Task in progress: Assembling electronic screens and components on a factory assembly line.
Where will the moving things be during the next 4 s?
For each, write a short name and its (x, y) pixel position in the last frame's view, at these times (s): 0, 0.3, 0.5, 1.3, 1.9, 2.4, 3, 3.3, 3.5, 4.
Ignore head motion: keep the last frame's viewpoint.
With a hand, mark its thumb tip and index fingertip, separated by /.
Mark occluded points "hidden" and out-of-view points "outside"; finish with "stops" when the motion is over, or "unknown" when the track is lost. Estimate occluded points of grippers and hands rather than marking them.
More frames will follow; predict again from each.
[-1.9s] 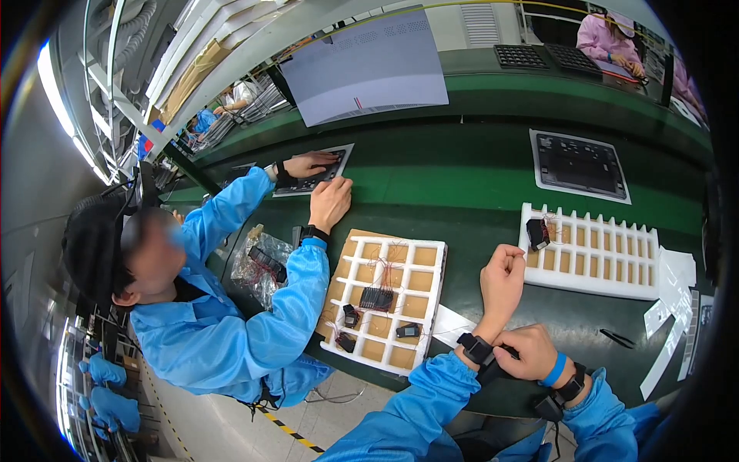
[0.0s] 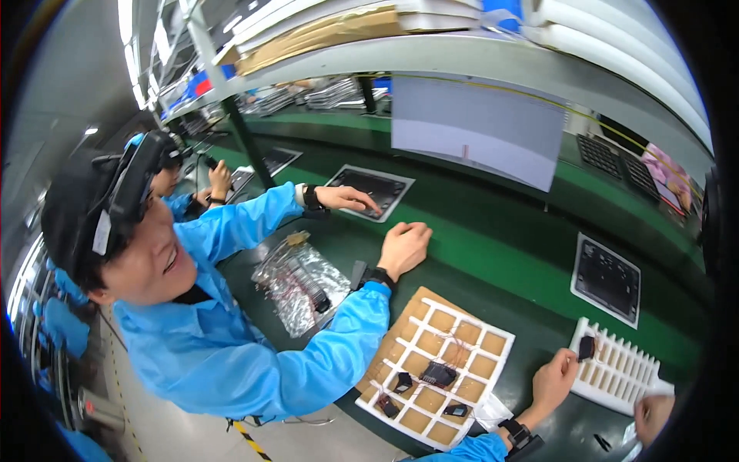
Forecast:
gray tablet housing on white sheet: (607, 280) (607, 280) (607, 280) (596, 273) outside outside outside stops
left hand: (570, 357)/(568, 354) (572, 362)/(570, 358) (544, 356)/(544, 354) (543, 353)/(545, 354) (461, 437)/(472, 429) (460, 461)/(471, 447) (455, 433)/(461, 420) (380, 238)/(373, 241) (384, 240)/(377, 237) (492, 439)/(496, 432)

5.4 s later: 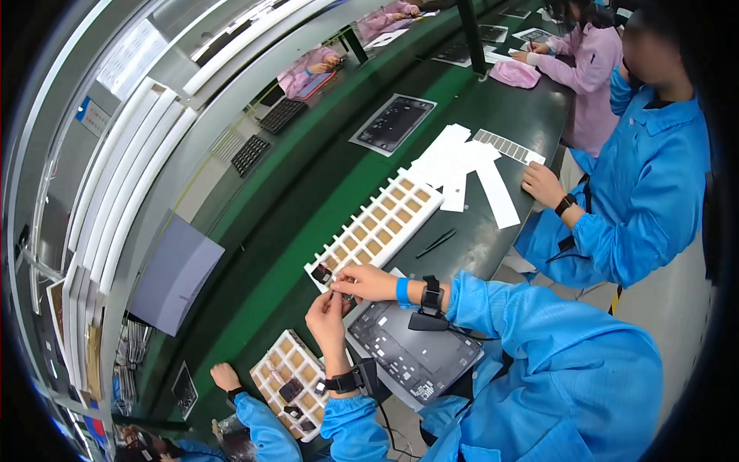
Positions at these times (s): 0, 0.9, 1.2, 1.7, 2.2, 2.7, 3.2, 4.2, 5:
small black wired speaker module: (337, 289) (386, 333) (376, 340) (364, 324) (361, 323) stops
left hand: (337, 292)/(337, 289) (385, 336)/(379, 335) (373, 345)/(373, 345) (359, 326)/(361, 326) (381, 343)/(363, 329) (381, 346)/(366, 327) (381, 347)/(368, 325) (326, 384)/(322, 379) (326, 392)/(318, 394)
right hand: (335, 289)/(338, 286) (389, 326)/(378, 314) (388, 336)/(384, 329) (379, 322)/(371, 321) (380, 314)/(378, 313) (378, 319)/(374, 316) (374, 317)/(369, 312) (368, 306)/(377, 303) (367, 305)/(376, 302)

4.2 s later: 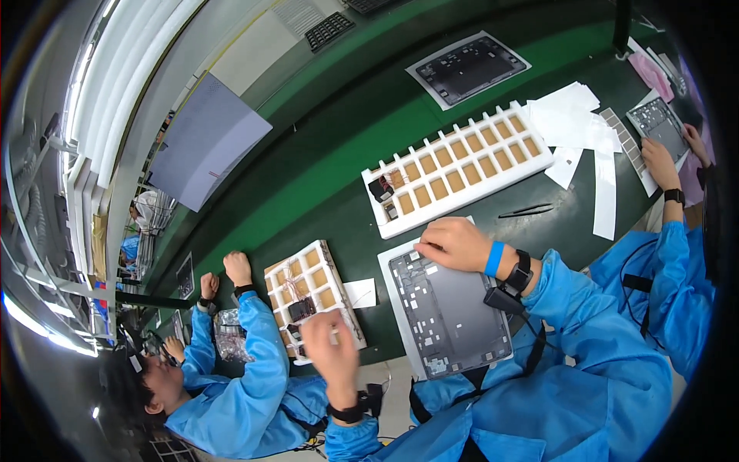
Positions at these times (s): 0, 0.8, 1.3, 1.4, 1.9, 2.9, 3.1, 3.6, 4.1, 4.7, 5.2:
small black wired speaker module: hidden hidden hidden (336, 318) (339, 315) (448, 283) (446, 244) (437, 245) (437, 240) (439, 237) (441, 235)
left hand: (341, 321)/(339, 314) (338, 321)/(328, 321) (335, 314)/(330, 312) (338, 315)/(332, 312) (340, 317)/(335, 313) (450, 290)/(448, 280) (438, 268)/(435, 252) (432, 273)/(429, 249) (436, 274)/(438, 248) (435, 273)/(436, 245) (436, 268)/(436, 240)
right hand: (421, 248)/(431, 247) (420, 245)/(430, 244) (423, 231)/(436, 234) (423, 229)/(436, 233) (427, 224)/(439, 228) (458, 288)/(454, 276) (466, 255)/(466, 248) (455, 243)/(457, 240) (453, 244)/(452, 238) (452, 239)/(453, 234) (455, 237)/(453, 228)

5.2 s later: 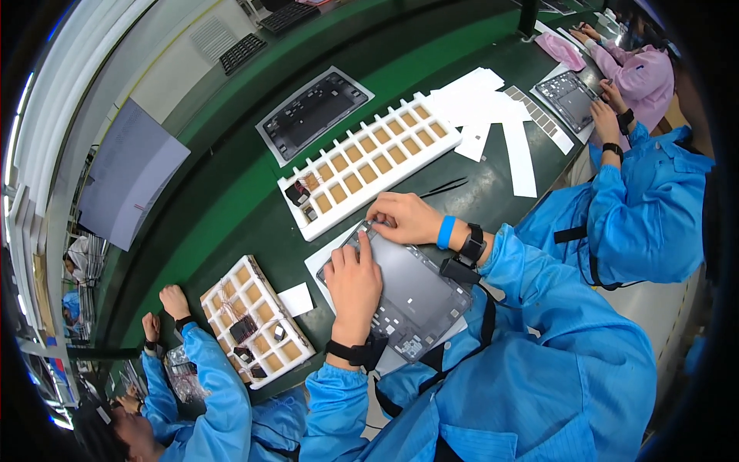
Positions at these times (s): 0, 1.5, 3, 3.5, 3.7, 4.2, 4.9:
gray tablet housing on white sheet: (395, 292) (395, 304) (183, 240) stops
gray tablet housing on white sheet: (314, 114) (314, 114) (314, 114) (225, 148) (176, 217) (340, 304) (395, 276)
left hand: (367, 261)/(362, 233) (341, 251)/(331, 256) (248, 177)/(240, 185) (225, 180)/(220, 183) (213, 238)/(204, 239) (308, 387)/(295, 385) (303, 217)/(297, 213)
right hand: (379, 226)/(375, 218) (463, 291)/(450, 284) (427, 263)/(437, 265) (422, 261)/(431, 263) (413, 269)/(418, 266) (376, 293)/(367, 281) (438, 234)/(445, 231)

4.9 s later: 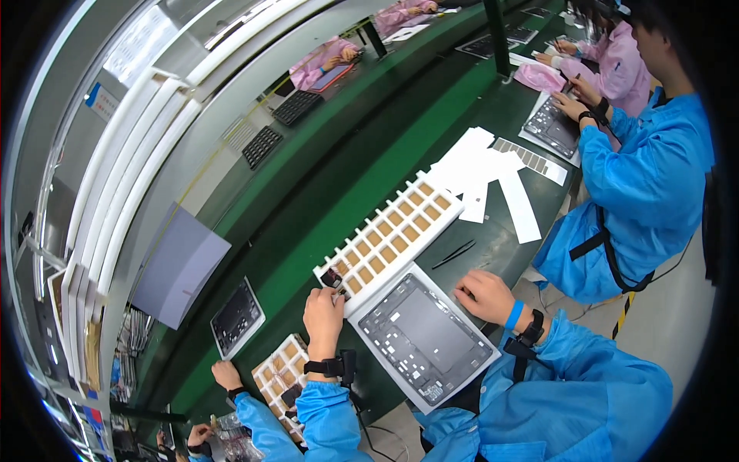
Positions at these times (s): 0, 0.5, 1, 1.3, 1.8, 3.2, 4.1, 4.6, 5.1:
small black wired speaker module: (339, 296) (335, 302) (328, 303) (377, 344) (397, 362) (373, 315) (377, 307) stops
left hand: (339, 296)/(333, 294) (334, 308)/(332, 299) (331, 303)/(328, 304) (359, 340)/(360, 341) (396, 373)/(387, 362) (386, 337)/(373, 315) (339, 383)/(334, 377) (326, 395)/(319, 393) (314, 392)/(311, 392)
right hand: (457, 294)/(463, 290) (457, 291)/(467, 292) (458, 294)/(463, 296) (414, 343)/(412, 317) (406, 362)/(404, 358) (392, 307)/(392, 305) (393, 307)/(394, 296) (390, 305)/(397, 299) (392, 299)/(400, 295)

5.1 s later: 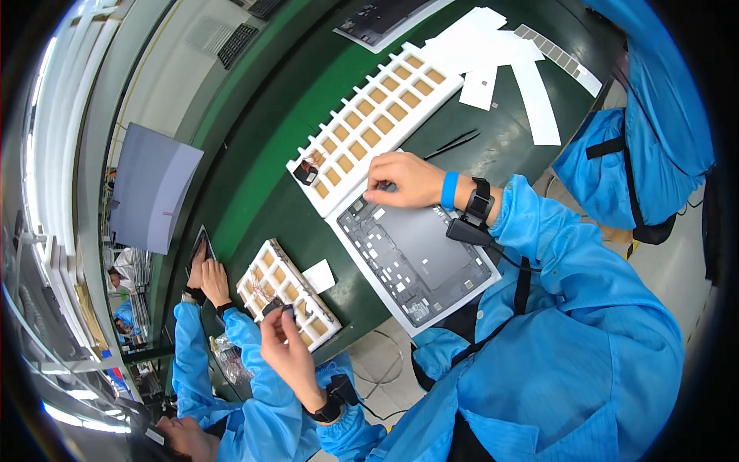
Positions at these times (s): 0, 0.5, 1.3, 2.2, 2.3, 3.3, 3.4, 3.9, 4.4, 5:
gray tablet housing on white sheet: (416, 246) (416, 246) (416, 246) (416, 246) (416, 246) (411, 238) (410, 241) (334, 243) (242, 192) (238, 191)
small black wired speaker module: (285, 310) (400, 251) (376, 187) (378, 185) (378, 187) (383, 175) (382, 177) (281, 186) hidden hidden
left hand: (289, 313)/(286, 312) (392, 246)/(391, 240) (383, 218)/(368, 196) (394, 221)/(377, 193) (394, 221)/(377, 193) (417, 324)/(419, 312) (421, 322)/(418, 302) (282, 249)/(279, 238) (232, 209)/(231, 207) (298, 118)/(294, 130)
right hand: (371, 198)/(381, 192) (426, 254)/(411, 250) (398, 178)/(393, 177) (389, 190)/(391, 178) (390, 191)/(390, 178) (481, 252)/(474, 259) (476, 258)/(466, 257) (439, 241)/(438, 252) (430, 211)/(441, 210) (431, 226)/(447, 218)

